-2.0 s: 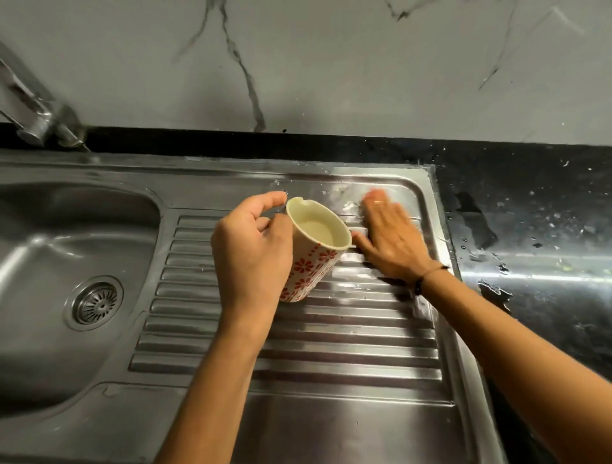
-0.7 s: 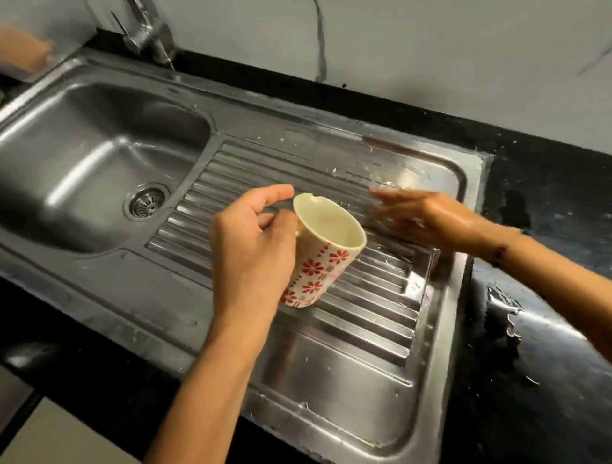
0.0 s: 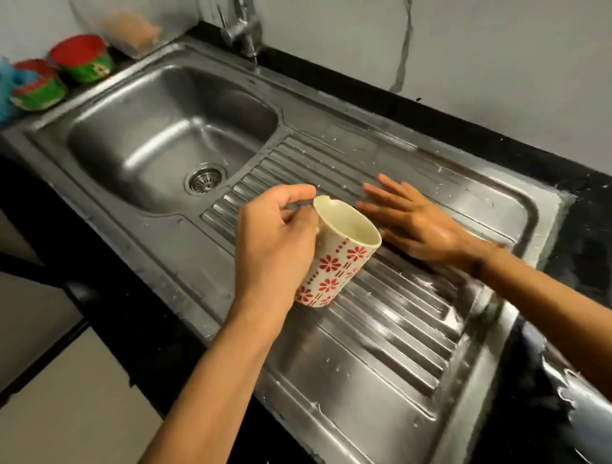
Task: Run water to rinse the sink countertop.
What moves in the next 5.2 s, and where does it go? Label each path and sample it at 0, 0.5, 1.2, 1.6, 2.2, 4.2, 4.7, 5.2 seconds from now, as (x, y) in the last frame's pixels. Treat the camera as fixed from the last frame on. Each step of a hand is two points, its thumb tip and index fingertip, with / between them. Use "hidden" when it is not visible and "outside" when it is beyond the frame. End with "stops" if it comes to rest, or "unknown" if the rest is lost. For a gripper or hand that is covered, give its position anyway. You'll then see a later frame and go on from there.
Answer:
white mug with red flowers: (336, 252) (288, 198) (403, 322) (429, 365) (398, 372) (182, 279) (335, 405) outside
left hand: (309, 209)/(325, 188) (270, 160)/(283, 144) (368, 274)/(383, 252) (408, 324)/(423, 293) (375, 327)/(364, 284) (167, 250)/(166, 203) (304, 369)/(277, 295) outside/(242, 382)
right hand: (376, 232)/(359, 199) (277, 158)/(272, 136) (438, 314)/(394, 267) (397, 319)/(381, 271) (428, 378)/(384, 311) (217, 240)/(223, 202) (347, 399)/(349, 382) outside/(301, 428)

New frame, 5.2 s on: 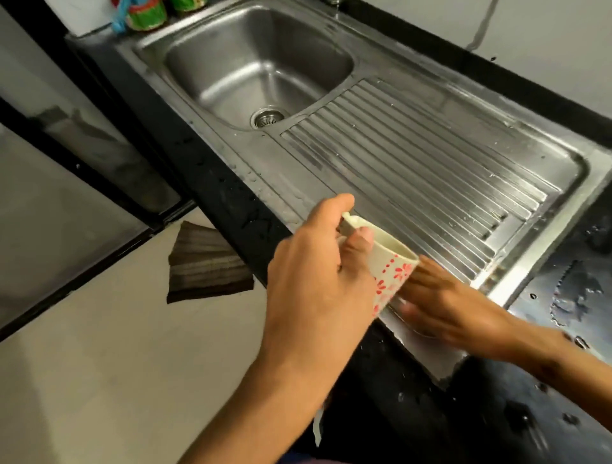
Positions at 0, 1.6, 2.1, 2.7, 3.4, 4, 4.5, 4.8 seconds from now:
white mug with red flowers: (384, 265) (367, 308) (275, 205) (194, 118) (256, 187) (202, 145) (195, 99) (226, 113)
left hand: (376, 221)/(368, 182) (347, 253)/(337, 227) (261, 147)/(268, 146) (182, 63)/(193, 62) (241, 151)/(253, 131) (194, 122)/(200, 94) (189, 73)/(204, 57) (222, 92)/(232, 71)
right hand: (394, 304)/(365, 278) (360, 313)/(341, 270) (278, 225)/(274, 211) (223, 163)/(228, 154) (313, 252)/(311, 222) (251, 185)/(255, 169) (288, 189)/(304, 173) (305, 208)/(316, 188)

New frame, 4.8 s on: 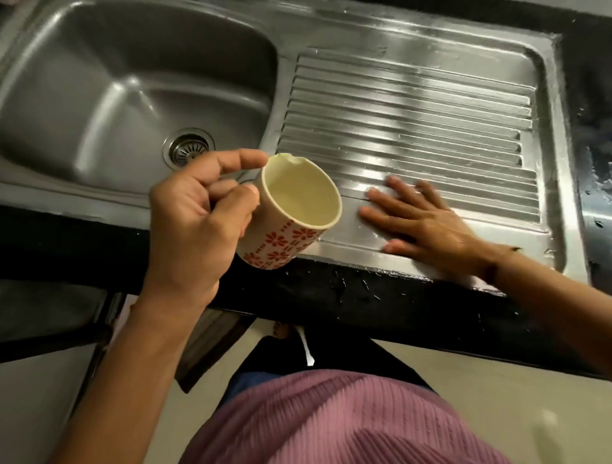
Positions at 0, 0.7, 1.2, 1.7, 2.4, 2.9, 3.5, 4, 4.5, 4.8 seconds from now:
white mug with red flowers: (288, 211) (341, 175) (243, 97) (326, 109) (353, 102) (387, 81) (385, 69) (377, 34) (311, 49) (273, 72)
left hand: (253, 185)/(270, 154) (308, 147)/(330, 114) (214, 60)/(221, 19) (297, 83)/(309, 53) (323, 71)/(335, 46) (358, 55)/(371, 26) (359, 44)/(370, 21) (348, 6)/outside (272, 33)/outside (230, 55)/(230, 24)
right hand: (377, 241)/(358, 210) (420, 211)/(426, 189) (263, 163)/(269, 137) (366, 125)/(412, 103) (367, 134)/(413, 121) (444, 98)/(489, 90) (485, 85)/(514, 107) (361, 84)/(367, 61) (288, 68)/(308, 31) (286, 90)/(298, 50)

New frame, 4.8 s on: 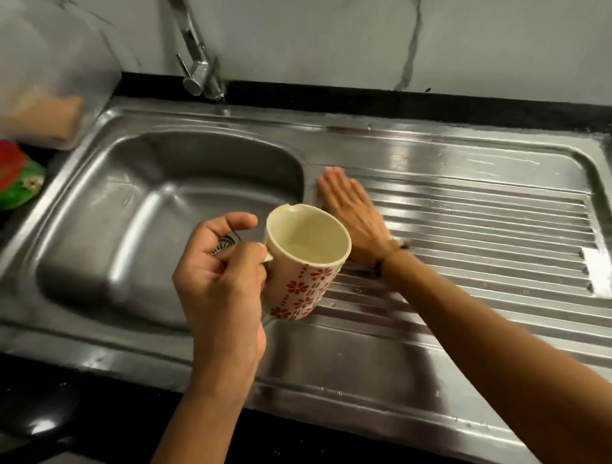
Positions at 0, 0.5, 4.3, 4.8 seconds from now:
white mug with red flowers: (303, 261) (325, 346) outside outside
left hand: (258, 249)/(258, 222) (277, 319)/(278, 294) outside outside
right hand: (312, 216)/(323, 174) (372, 285)/(379, 229) unknown

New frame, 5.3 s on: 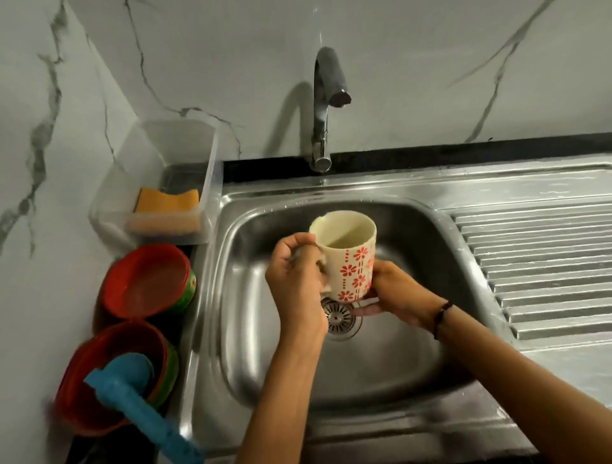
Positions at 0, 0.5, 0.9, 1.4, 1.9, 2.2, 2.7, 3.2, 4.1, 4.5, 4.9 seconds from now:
white mug with red flowers: (345, 256) (321, 221) (321, 229) (337, 244) (335, 238) (333, 235) (337, 237) (337, 237) (339, 241) stops
chrome faucet lever: (323, 150) (323, 150) (305, 161) stops
left hand: (316, 252)/(317, 242) (303, 233)/(310, 228) (310, 234)/(308, 218) (323, 238)/(310, 223) (319, 233)/(317, 222) (318, 231)/(309, 215) (322, 229)/(316, 214) (321, 230)/(313, 215) (324, 234)/(317, 228) stops
right hand: (356, 278)/(339, 275) (348, 201)/(335, 184) (323, 179)/(303, 155) (327, 187)/(304, 161) (310, 166)/(311, 156) (310, 169)/(310, 160) (308, 168)/(312, 163) (312, 172)/(309, 162) (325, 187)/(302, 161) (324, 185)/(304, 161) (322, 178)/(308, 167)

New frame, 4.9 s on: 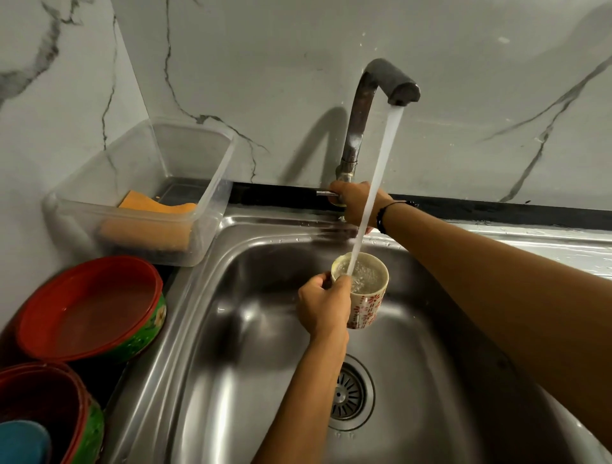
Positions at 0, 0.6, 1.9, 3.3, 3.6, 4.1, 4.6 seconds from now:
white mug with red flowers: (361, 289) (363, 287) (560, 393) (395, 249) (346, 249) (290, 257) (242, 289)
chrome faucet lever: (326, 193) (337, 181) (351, 177) stops
left hand: (347, 275)/(338, 271) (347, 274)/(343, 270) (543, 341)/(532, 345) (370, 220)/(382, 223) (325, 214)/(323, 201) (272, 255)/(269, 246) (235, 284)/(234, 289)
right hand: (345, 211)/(330, 198) (345, 201)/(335, 198) (504, 353)/(498, 306) (395, 266)/(361, 246) (351, 253)/(325, 241) (280, 252)/(258, 227) (221, 305)/(211, 257)

